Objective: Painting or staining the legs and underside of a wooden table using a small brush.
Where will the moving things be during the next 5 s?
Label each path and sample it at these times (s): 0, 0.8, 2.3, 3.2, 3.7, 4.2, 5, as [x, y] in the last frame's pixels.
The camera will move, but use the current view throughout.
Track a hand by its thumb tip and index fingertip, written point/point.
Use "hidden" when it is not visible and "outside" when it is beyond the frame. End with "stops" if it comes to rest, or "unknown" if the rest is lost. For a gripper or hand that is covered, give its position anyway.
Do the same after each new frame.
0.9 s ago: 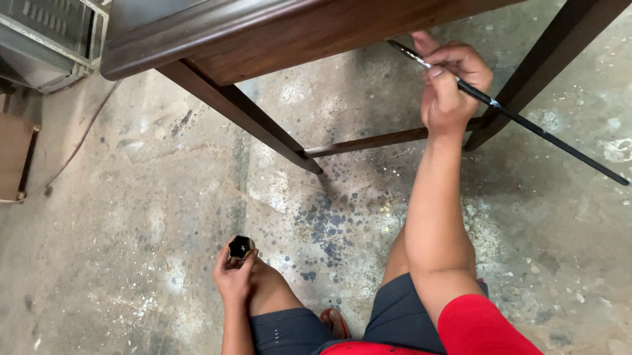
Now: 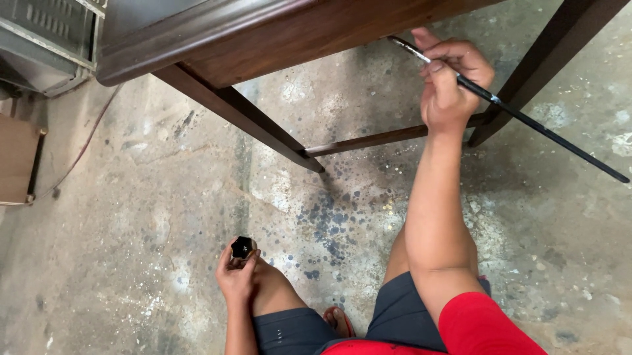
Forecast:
long black-handled paintbrush: [507, 108] [515, 108] [559, 108] [492, 115] [498, 113] [500, 116] [535, 152]
small cup of dark stain: [243, 248] [243, 248] [244, 246] [247, 243] [245, 243] [246, 243] [249, 237]
left hand: [256, 253]/[238, 239] [258, 252]/[240, 238] [258, 251]/[240, 236] [260, 249]/[242, 235] [259, 247]/[241, 232] [260, 247]/[242, 232] [262, 243]/[245, 227]
right hand: [433, 65]/[427, 56] [443, 60]/[437, 54] [496, 49]/[496, 45] [423, 66]/[419, 63] [434, 65]/[429, 65] [437, 67]/[432, 66] [500, 98]/[504, 100]

